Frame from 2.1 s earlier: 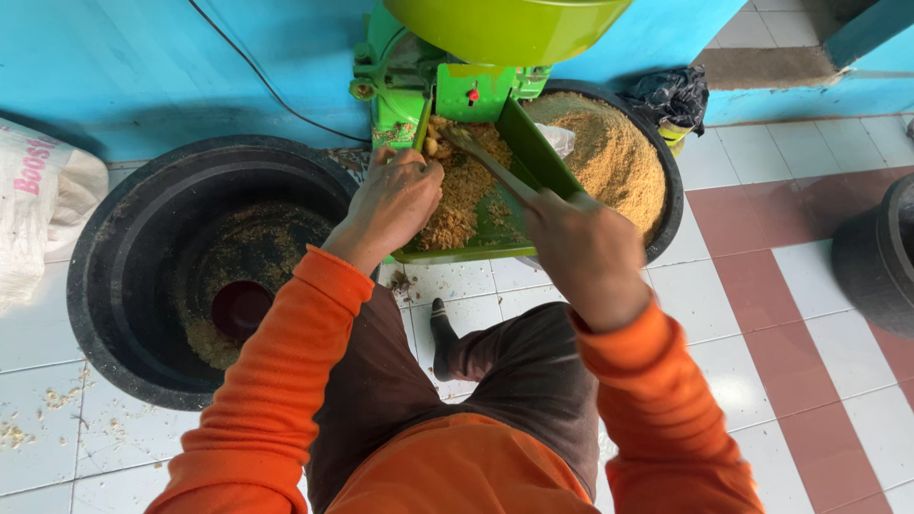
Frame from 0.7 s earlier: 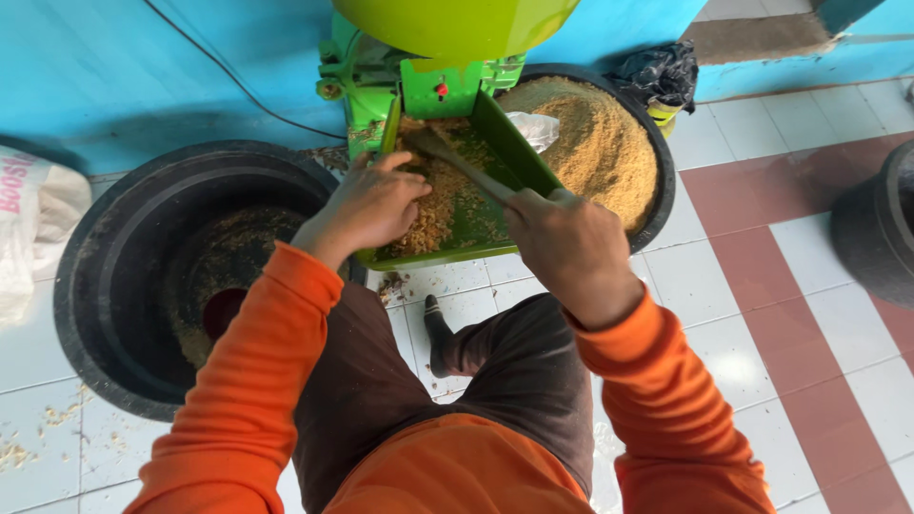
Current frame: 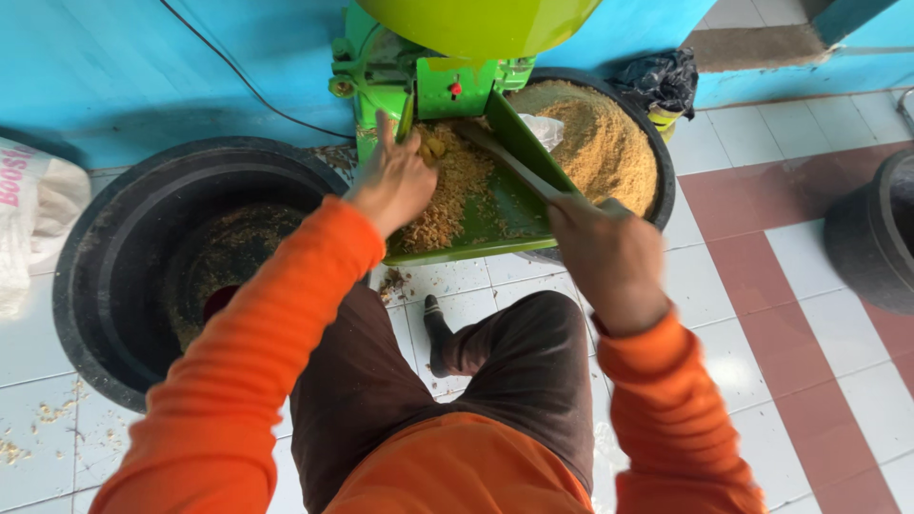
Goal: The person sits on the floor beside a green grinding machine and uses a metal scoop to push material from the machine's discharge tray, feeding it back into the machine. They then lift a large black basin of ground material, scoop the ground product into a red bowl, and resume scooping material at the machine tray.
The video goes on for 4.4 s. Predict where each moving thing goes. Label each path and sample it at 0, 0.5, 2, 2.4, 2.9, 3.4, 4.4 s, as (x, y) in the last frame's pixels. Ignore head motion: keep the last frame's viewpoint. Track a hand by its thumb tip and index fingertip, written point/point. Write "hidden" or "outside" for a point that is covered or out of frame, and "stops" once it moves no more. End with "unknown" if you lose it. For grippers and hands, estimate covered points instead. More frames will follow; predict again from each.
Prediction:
wooden spatula: (528, 176) (510, 162) (506, 157) (513, 166) (545, 184) (581, 176) (513, 172)
left hand: (411, 185)/(415, 186) (428, 208)/(432, 188) (435, 217)/(420, 219) (429, 214)/(426, 209) (427, 196)/(423, 197) (427, 172)/(434, 155) (508, 205)/(484, 224)
right hand: (555, 209)/(560, 203) (518, 185)/(529, 186) (513, 174)/(526, 181) (534, 193)/(540, 191) (593, 237)/(594, 217) (653, 235)/(668, 211) (586, 230)/(540, 205)

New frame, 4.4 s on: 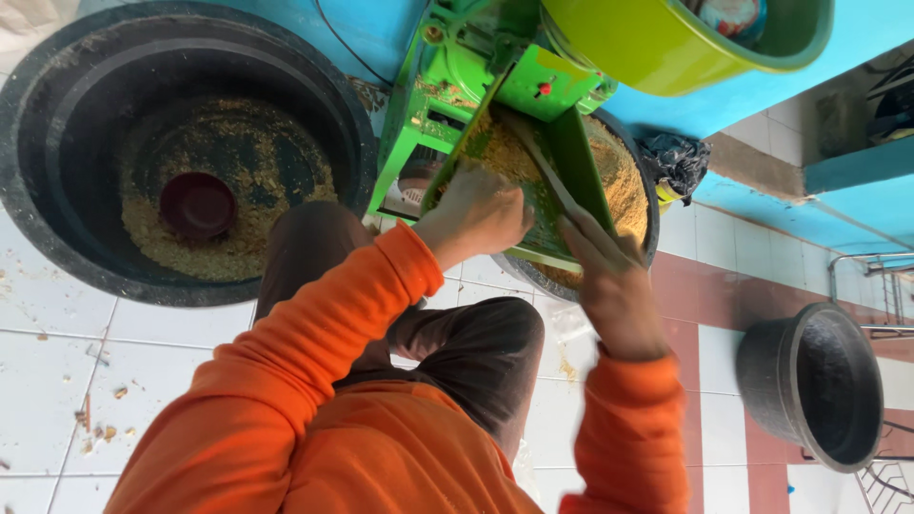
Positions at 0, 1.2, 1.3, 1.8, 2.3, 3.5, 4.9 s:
wooden spatula: (557, 186) (540, 182) (543, 174) (555, 169) (566, 184) (549, 173) (571, 197)
right hand: (598, 266)/(570, 226) (550, 220)/(551, 203) (549, 200)/(550, 187) (558, 188)/(558, 176) (575, 221)/(578, 208) (554, 199)/(558, 183) (598, 255)/(598, 232)

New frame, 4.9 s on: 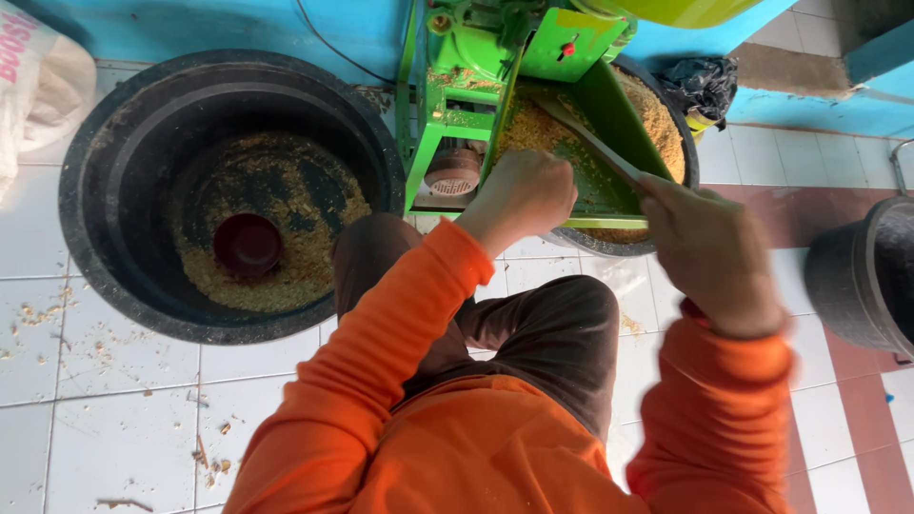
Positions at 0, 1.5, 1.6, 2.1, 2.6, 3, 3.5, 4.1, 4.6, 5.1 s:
wooden spatula: (611, 156) (596, 100) (570, 76) (537, 20) (530, 34) (546, 48) (571, 70) (553, 56) (555, 62) (686, 130)
left hand: (570, 186)/(549, 193) (548, 141)/(545, 143) (540, 117)/(542, 113) (523, 75)/(536, 74) (519, 95)/(529, 90) (538, 100)/(542, 98) (544, 138)/(547, 137) (535, 122)/(530, 121) (535, 120)/(526, 114) (582, 155)/(582, 147)
right hand: (653, 208)/(647, 184) (744, 171)/(722, 127) (661, 193)/(618, 165) (507, 188)/(469, 185) (526, 125)/(513, 85) (539, 168)/(522, 160) (536, 177)/(552, 141) (533, 136)/(531, 131) (541, 173)/(551, 127) (721, 136)/(739, 95)

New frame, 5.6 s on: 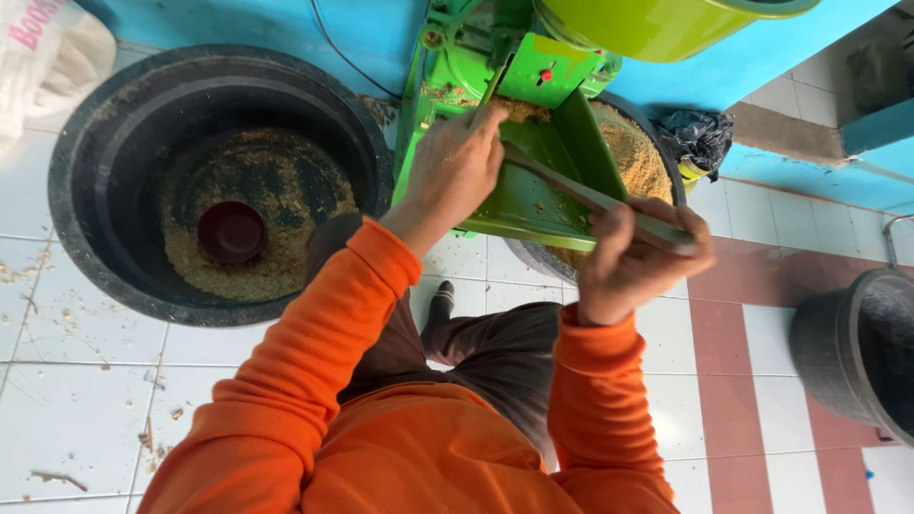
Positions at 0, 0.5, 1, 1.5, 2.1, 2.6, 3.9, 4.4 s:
wooden spatula: (586, 194) (565, 149) (577, 150) (578, 160) (571, 166) (579, 175) (559, 157) (560, 161)
left hand: (492, 142)/(497, 122) (508, 196)/(505, 199) (540, 205)/(525, 208) (558, 206)/(536, 213) (557, 207)/(537, 216) (558, 207)/(539, 219) (549, 206)/(530, 211) (547, 209)/(530, 215)
right hand: (621, 208)/(671, 210) (585, 176)/(617, 169) (610, 195)/(629, 195) (615, 204)/(625, 202) (614, 218)/(620, 207) (640, 241)/(648, 232) (576, 192)/(584, 173) (587, 206)/(592, 186)

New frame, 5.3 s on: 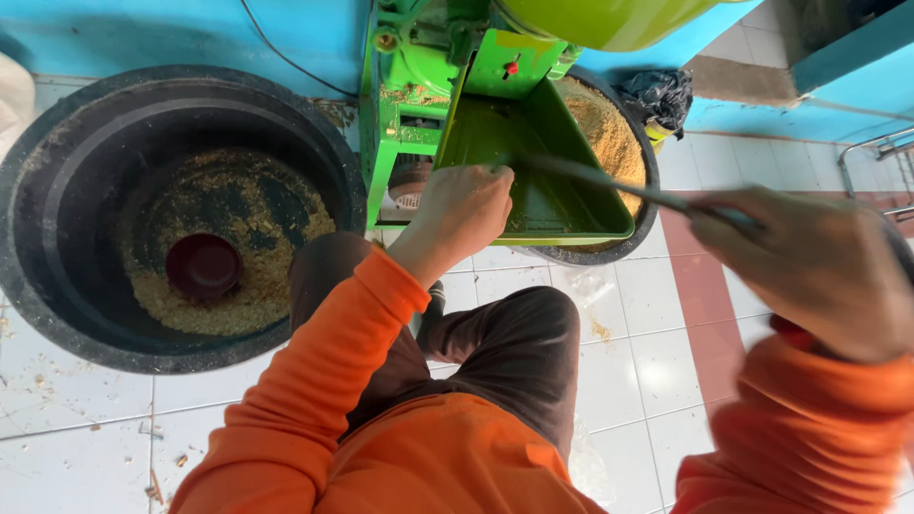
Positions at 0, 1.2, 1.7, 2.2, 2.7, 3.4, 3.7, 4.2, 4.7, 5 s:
wooden spatula: (628, 187) (514, 125) (530, 54) stops
large black basin: (179, 218) (179, 218) (179, 218) (179, 218) (179, 218) (176, 232) (109, 220) (168, 218) (180, 194) (179, 195)
red bowl: (203, 266) (203, 266) (203, 266) (203, 266) (243, 279) (348, 244) (334, 266) (328, 263) (266, 318) (216, 305)
left hand: (504, 194)/(494, 195) (485, 187)/(459, 202) (297, 198)/(284, 167) (275, 275)/(270, 265) (146, 314)/(93, 348) (57, 271)/(32, 285) (17, 221)/outside (87, 278)/(50, 291) (96, 284)/(57, 286) (81, 281)/(41, 284)
right hand: (696, 228)/(696, 209) (605, 183)/(603, 157) (647, 186)/(634, 185) (282, 271)/(303, 259) (291, 269)/(302, 263) (387, 237)/(397, 253) (364, 257)/(377, 268) (378, 260)/(391, 258) (317, 315)/(306, 287) (275, 308)/(266, 295)

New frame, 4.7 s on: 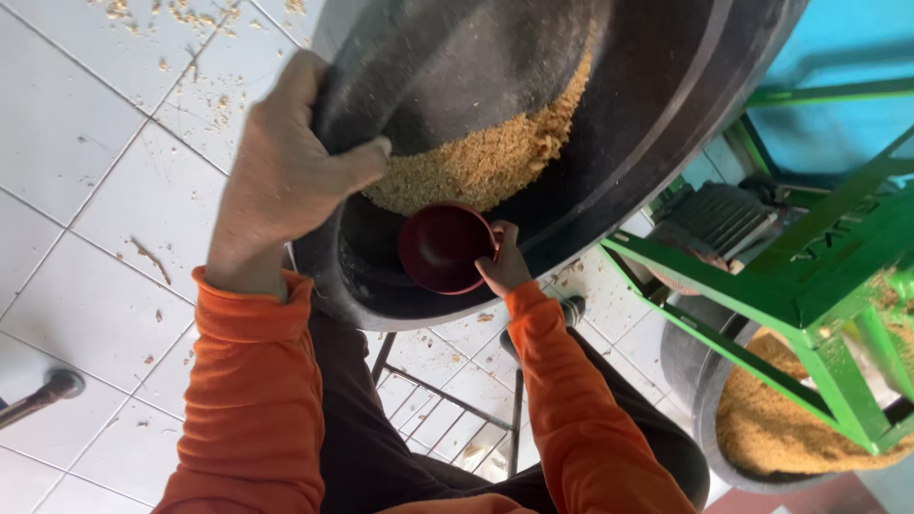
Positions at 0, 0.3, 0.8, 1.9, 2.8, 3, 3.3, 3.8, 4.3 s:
large black basin: (528, 114) (530, 123) (533, 106) (515, 125) (501, 131) (468, 112) (469, 91) (489, 118) (489, 118)
red bowl: (447, 248) (429, 216) (625, 35) (523, 147) (442, 200) (481, 200) (518, 210) (541, 249) (530, 255)
left hand: (373, 151)/(337, 118) (365, 142)/(329, 110) (362, 158)/(327, 127) (375, 179)/(331, 138) (396, 129)/(364, 91) (323, 83)/(288, 60) (312, 95)/(286, 96) (481, 193)/(477, 144) (484, 172)/(491, 123)
right hand: (471, 249)/(485, 212) (456, 233)/(454, 195) (553, 54)/(616, 32) (483, 173)/(542, 132) (472, 192)/(470, 169) (519, 194)/(505, 175) (568, 212)/(538, 181) (582, 231)/(561, 187) (547, 212)/(557, 208)

